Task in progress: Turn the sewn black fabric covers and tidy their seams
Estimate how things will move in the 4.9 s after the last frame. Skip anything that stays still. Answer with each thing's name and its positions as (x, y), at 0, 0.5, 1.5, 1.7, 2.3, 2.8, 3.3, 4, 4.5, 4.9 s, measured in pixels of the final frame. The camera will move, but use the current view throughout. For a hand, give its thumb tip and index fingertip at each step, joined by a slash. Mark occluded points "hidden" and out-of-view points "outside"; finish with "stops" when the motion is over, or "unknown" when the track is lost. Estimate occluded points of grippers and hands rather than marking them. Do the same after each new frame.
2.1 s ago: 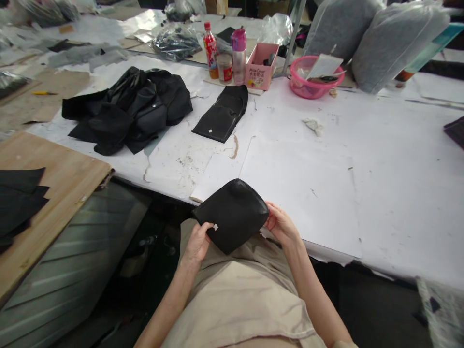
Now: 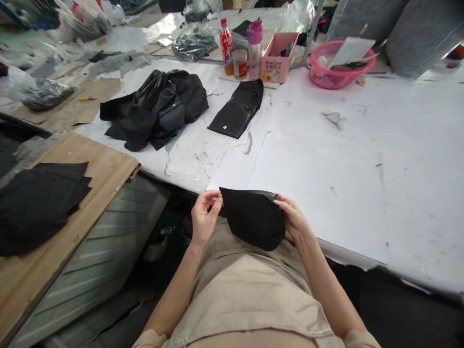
black sewn fabric cover: (252, 217) (246, 221) (244, 222) (244, 222) (244, 222) (249, 232) (252, 231) (250, 233) (249, 233) (254, 236)
left hand: (224, 200)/(221, 194) (221, 201)/(221, 204) (212, 203)/(217, 209) (212, 204)/(216, 210) (211, 204)/(216, 211) (252, 214)/(240, 220) (237, 222)/(231, 222) (248, 208)/(241, 225) (248, 214)/(245, 219) (253, 217)/(249, 222)
right hand: (272, 203)/(271, 203) (280, 201)/(273, 193) (270, 202)/(275, 206) (270, 203)/(275, 207) (270, 204)/(275, 210) (254, 212)/(261, 216) (257, 216)/(263, 219) (250, 222)/(254, 220) (252, 222)/(252, 223) (256, 217)/(258, 213)

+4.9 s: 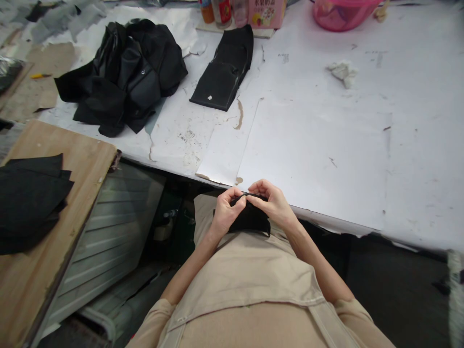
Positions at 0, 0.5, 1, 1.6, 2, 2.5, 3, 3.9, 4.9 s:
black sewn fabric cover: (248, 217) (250, 218) (250, 219) (247, 218) (249, 218) (247, 216) (238, 207) (237, 209) (237, 203)
left hand: (246, 198)/(242, 202) (248, 200)/(246, 206) (248, 200)/(246, 205) (246, 196)/(245, 203) (249, 200)/(247, 204) (249, 200)/(244, 206) (226, 193)/(224, 200) (227, 192)/(223, 198) (215, 192)/(213, 199)
right hand: (248, 197)/(250, 193) (253, 201)/(255, 194) (255, 199)/(255, 197) (252, 205)/(253, 206) (255, 200)/(256, 201) (252, 200)/(254, 202) (258, 200)/(260, 207) (256, 194)/(262, 201) (259, 194)/(265, 198)

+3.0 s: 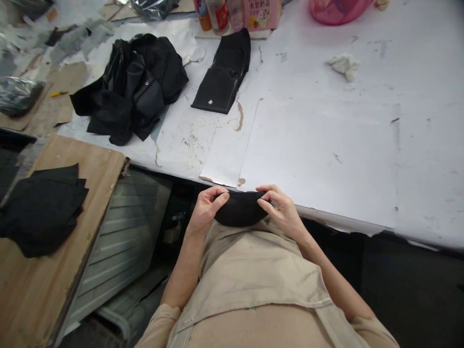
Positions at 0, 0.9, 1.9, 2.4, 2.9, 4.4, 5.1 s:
left hand: (228, 194)/(226, 202) (229, 194)/(226, 200) (217, 194)/(216, 201) (216, 193)/(213, 203) (216, 193)/(211, 203) (241, 203)/(235, 207) (238, 200)/(235, 207)
right hand: (260, 200)/(263, 207) (258, 194)/(265, 202) (261, 194)/(267, 198) (261, 193)/(268, 198) (259, 192)/(266, 199) (238, 210)/(247, 206) (240, 208)/(246, 208)

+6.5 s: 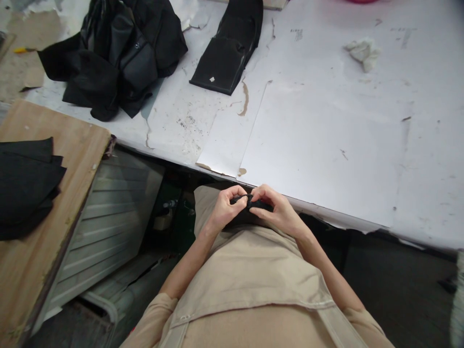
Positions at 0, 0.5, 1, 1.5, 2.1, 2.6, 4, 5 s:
black sewn fabric cover: (243, 213) (245, 213) (245, 211) (244, 210) (243, 211) (234, 206) (241, 196) (244, 197)
left hand: (247, 198)/(244, 203) (246, 195)/(243, 203) (247, 194)/(244, 201) (251, 200)/(247, 201) (249, 197)/(245, 204) (230, 190)/(224, 200) (205, 184)/(211, 193) (217, 191)/(222, 189)
right hand: (253, 209)/(254, 203) (251, 213)/(254, 201) (255, 200)/(257, 201) (256, 197)/(260, 199) (253, 197)/(256, 200) (253, 202)/(258, 203) (263, 171)/(274, 187) (283, 167)/(279, 179)

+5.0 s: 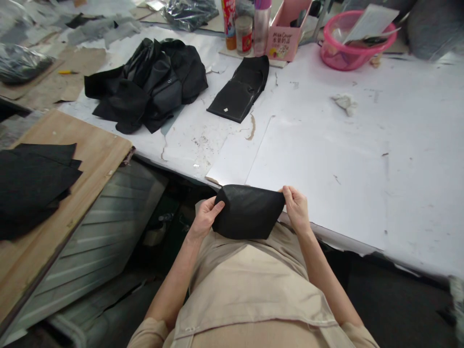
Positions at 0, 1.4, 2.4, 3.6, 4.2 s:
black sewn fabric cover: (249, 211) hidden hidden (219, 153) (252, 175)
black sewn fabric cover with white tag: (241, 90) (241, 90) (248, 101) (333, 163) (339, 163)
right hand: (284, 186)/(281, 197) (265, 100)/(266, 98) (269, 87)/(268, 90) (348, 175)/(358, 173) (244, 195)/(249, 177)

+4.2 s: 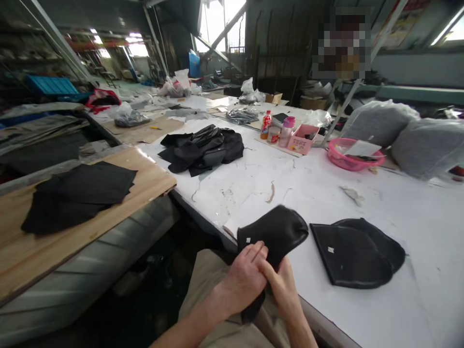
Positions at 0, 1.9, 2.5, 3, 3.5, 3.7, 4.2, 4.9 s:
black sewn fabric cover: (272, 239) (258, 270) (249, 267) (247, 267) (252, 267) (253, 267) (256, 263) (259, 268)
left hand: (264, 267)/(271, 262) (230, 257)/(230, 250) (225, 255)/(226, 248) (227, 259)/(228, 253) (221, 255)/(224, 258) (220, 257)/(224, 261) (223, 255)/(225, 261) (225, 253)/(230, 255)

